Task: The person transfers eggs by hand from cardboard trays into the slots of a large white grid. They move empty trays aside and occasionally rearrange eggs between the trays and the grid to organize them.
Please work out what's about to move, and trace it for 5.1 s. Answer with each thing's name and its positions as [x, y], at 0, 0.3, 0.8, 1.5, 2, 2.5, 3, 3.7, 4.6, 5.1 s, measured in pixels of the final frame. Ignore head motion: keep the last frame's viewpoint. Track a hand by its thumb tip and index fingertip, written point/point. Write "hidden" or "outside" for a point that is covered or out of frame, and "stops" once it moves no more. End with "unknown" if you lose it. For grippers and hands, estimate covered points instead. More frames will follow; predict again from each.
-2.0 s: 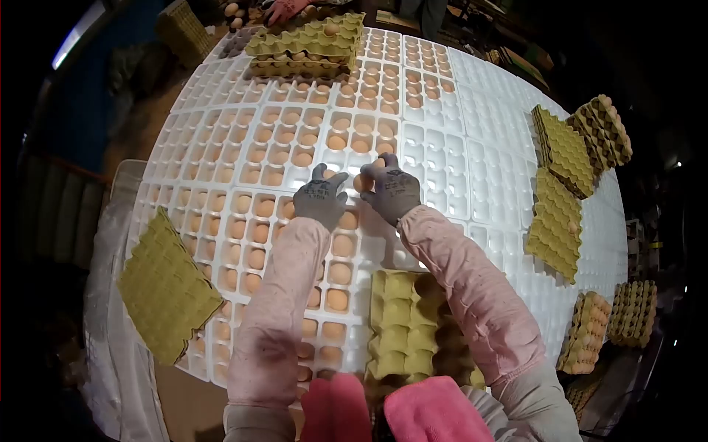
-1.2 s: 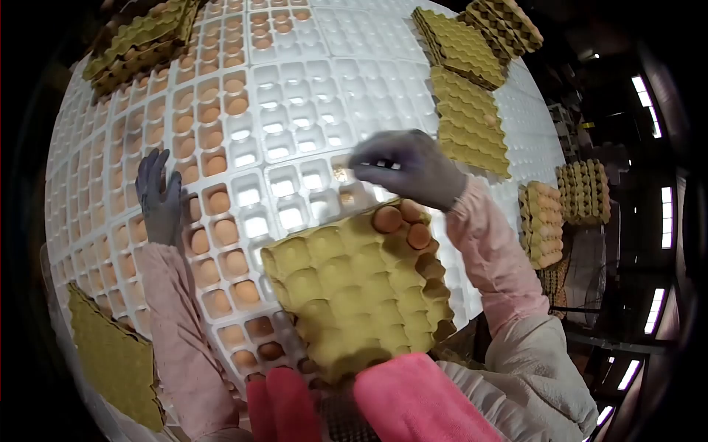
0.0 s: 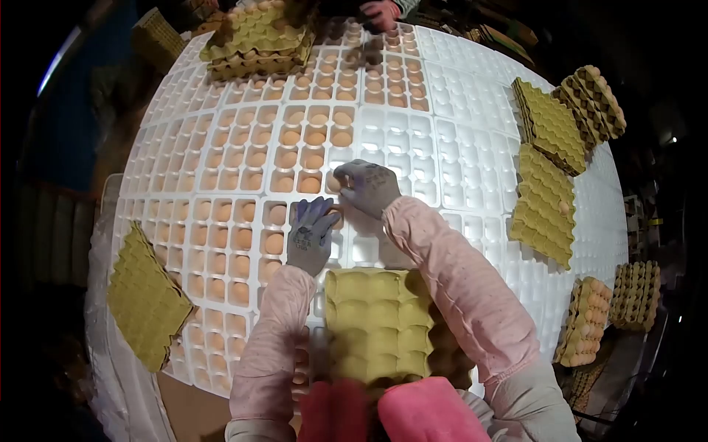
green cardboard egg tray: [389, 326] [389, 326] [407, 330] [116, 289] [140, 303] [181, 331] stops
green cardboard egg tray: hidden hidden hidden [375, 365] [375, 365] [401, 342] [487, 355] [490, 334] stops
brown egg: [335, 219] [332, 218] [324, 243] hidden hidden hidden hidden hidden hidden hidden
pale brown egg: hidden hidden hidden hidden [360, 360] [360, 360] [360, 360] [381, 354] [374, 353] hidden
pale brown egg: hidden hidden hidden hidden [386, 356] [386, 356] [386, 356] [386, 356] [394, 325] hidden
brown egg: hidden hidden hidden hidden hidden [456, 318] [456, 318] [545, 363] [534, 383] [526, 394]
left hand: [327, 229]/[335, 216] [325, 227]/[334, 216] [355, 371]/[324, 338] [145, 368]/[134, 366] [131, 358]/[125, 346] [328, 353]/[325, 337] [454, 376]/[440, 364] [453, 402]/[450, 385] [459, 394]/[464, 366] [459, 395]/[456, 377]
right hand: [354, 203]/[351, 187] [324, 164]/[324, 145] [473, 356]/[484, 328] [144, 308]/[144, 290] [174, 332]/[173, 306] [474, 329]/[470, 321] [544, 340]/[535, 333] [546, 366]/[547, 354] [520, 377]/[525, 365] [546, 374]/[525, 371]

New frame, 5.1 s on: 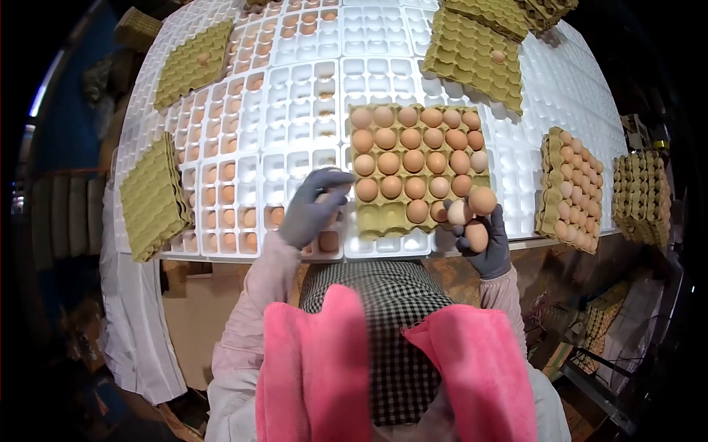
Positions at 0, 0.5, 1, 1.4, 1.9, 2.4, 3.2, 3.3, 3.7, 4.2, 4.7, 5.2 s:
brown egg: [476, 236] [366, 215] hidden hidden hidden hidden hidden hidden hidden hidden hidden hidden
pale brown egg: [364, 165] [364, 165] [364, 165] [364, 165] [347, 155] hidden hidden hidden hidden hidden hidden hidden
brown egg: [388, 162] [388, 162] [388, 162] [388, 162] [388, 162] [388, 162] [388, 162] [388, 162] [388, 162] [388, 162] [388, 162] [339, 128]
brown egg: [363, 140] [363, 140] [363, 140] [363, 140] [363, 140] [363, 140] [363, 140] [363, 140] [363, 140] [363, 140] [323, 143] [334, 159]
left hand: [346, 193]/[345, 176] [277, 194]/[268, 176] [295, 222]/[296, 204] [256, 188]/[257, 171] [343, 157]/[345, 145] [372, 192]/[368, 161] [257, 170]/[254, 151] [253, 176]/[251, 157] [306, 166]/[302, 140] [277, 147]/[274, 129] [327, 133]/[332, 126] [357, 133]/[351, 117]
right hand: [496, 204]/[464, 199] [342, 219]/[342, 194] [305, 196]/[302, 177] [331, 202]/[326, 184] [442, 217]/[448, 199] [485, 206]/[483, 188] [464, 193]/[475, 172] [441, 185]/[452, 162] [315, 151]/[312, 136] [299, 148]/[298, 128] [464, 176]/[463, 171] [467, 153]/[460, 141]

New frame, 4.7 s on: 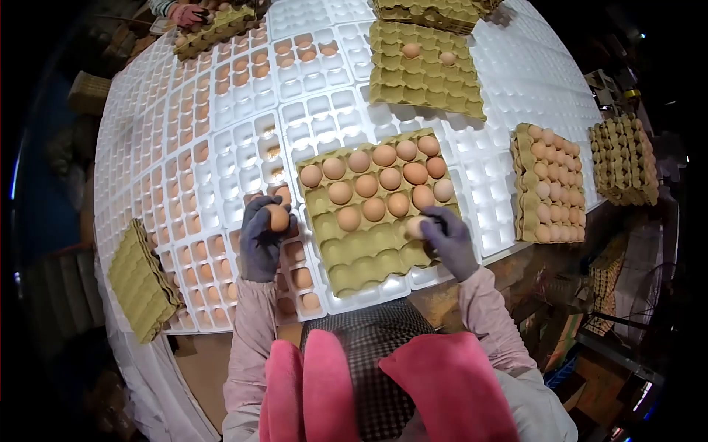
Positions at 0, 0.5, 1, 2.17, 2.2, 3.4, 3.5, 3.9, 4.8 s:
brown egg: [348, 218] [288, 199] [268, 202] hidden hidden hidden hidden hidden hidden
brown egg: [277, 218] [291, 234] [253, 226] hidden hidden hidden hidden hidden hidden
pale egg: [444, 190] [444, 190] [444, 190] [444, 190] [444, 190] [442, 191] [441, 191] [346, 157] hidden
left hand: [276, 212]/[281, 199] [305, 208]/[296, 185] [263, 216]/[253, 199] [228, 187]/[226, 170] [245, 185]/[244, 167] [360, 170]/[355, 150] [337, 165]/[326, 146] [216, 174]/[208, 159] [240, 148]/[232, 130]
right hand: [427, 220]/[426, 211] [426, 198]/[416, 184] [373, 219]/[370, 196] [308, 196]/[304, 178] [330, 196]/[326, 179] [448, 204]/[451, 178] [447, 207]/[449, 179] [347, 172]/[345, 140] [260, 154]/[253, 137]

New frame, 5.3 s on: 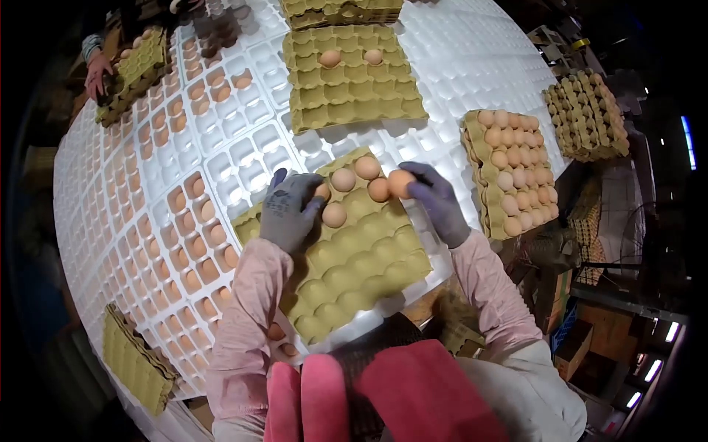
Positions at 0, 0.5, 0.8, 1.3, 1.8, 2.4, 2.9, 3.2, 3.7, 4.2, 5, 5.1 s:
green cardboard egg tray: [337, 245] [337, 245] [337, 245] [337, 245] [337, 245] [337, 245] [335, 242] [335, 232] [264, 253] [126, 367] [157, 356] [157, 356]
brown egg: [400, 183] [425, 188] hidden hidden hidden hidden hidden hidden hidden hidden hidden hidden
brown egg: [379, 189] [408, 161] hidden hidden hidden hidden hidden hidden hidden hidden hidden hidden
brown egg: [334, 214] [318, 205] hidden hidden hidden hidden hidden hidden hidden hidden hidden hidden
brown egg: [321, 192] [293, 223] hidden hidden hidden hidden hidden hidden hidden hidden hidden hidden
left hand: [317, 198]/[314, 178] [317, 213]/[306, 187] [340, 182]/[334, 170] [157, 220]/[147, 207] [141, 177]/[144, 167] [162, 216]/[155, 206] [160, 210]/[159, 208] [164, 212]/[164, 206] [158, 188]/[162, 175] [123, 403]/[117, 391] [141, 362]/[129, 351] [139, 358]/[124, 342]
right hand: [404, 189]/[396, 172] [419, 172]/[406, 158] [374, 182]/[366, 156] [214, 185]/[217, 164] [159, 172]/[157, 160] [269, 181]/[264, 157] [404, 224]/[406, 220] [424, 234]/[423, 241] [337, 289]/[346, 292] [131, 367]/[132, 347] [392, 296]/[400, 264] [521, 226]/[525, 206]

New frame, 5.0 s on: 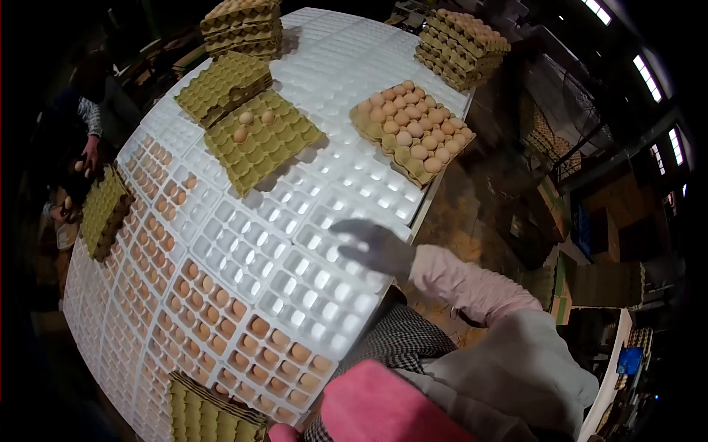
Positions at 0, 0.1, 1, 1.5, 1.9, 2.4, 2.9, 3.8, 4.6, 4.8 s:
green cardboard egg tray: [413, 130] [413, 130] [406, 138] [356, 192] stops
brown egg: hidden hidden [431, 187] [431, 187] [390, 242] hidden hidden hidden hidden hidden
brown egg: hidden hidden [476, 153] [476, 153] [423, 186] hidden hidden hidden hidden hidden
left hand: [198, 425]/[185, 422] [190, 410]/[175, 404] [379, 151]/[367, 157] [345, 235]/[330, 229] [389, 254]/[375, 242] [404, 233]/[396, 223] [378, 241]/[358, 229] [352, 344]/[330, 333] [361, 226]/[345, 208] [354, 220]/[341, 212]
right hand: [343, 252]/[337, 229] [414, 153]/[414, 140] [435, 100]/[422, 108] [405, 151]/[395, 140] [438, 185]/[427, 169] [431, 195]/[420, 188] [426, 175]/[412, 160] [350, 309]/[336, 301] [404, 216]/[408, 197] [409, 221]/[409, 199]

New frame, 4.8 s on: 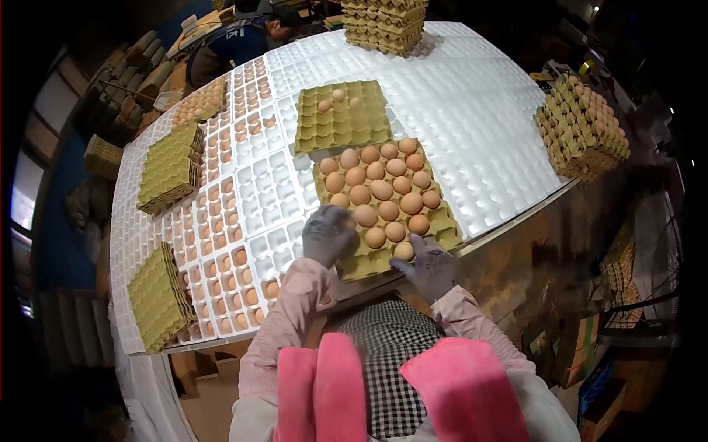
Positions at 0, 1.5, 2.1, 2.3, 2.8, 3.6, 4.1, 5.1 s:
left hand: [348, 225]/[343, 212] [273, 270]/[264, 259] [253, 244]/[250, 232] [260, 246]/[259, 232] [324, 197]/[324, 185] [353, 203]/[350, 179] [274, 218]/[260, 207] [250, 204]/[249, 191]
right hand: [397, 260]/[413, 241] [358, 232]/[353, 210] [277, 243]/[272, 229] [268, 248]/[263, 229] [419, 187]/[417, 176] [427, 186]/[421, 167] [308, 196]/[305, 182] [268, 244]/[263, 233]

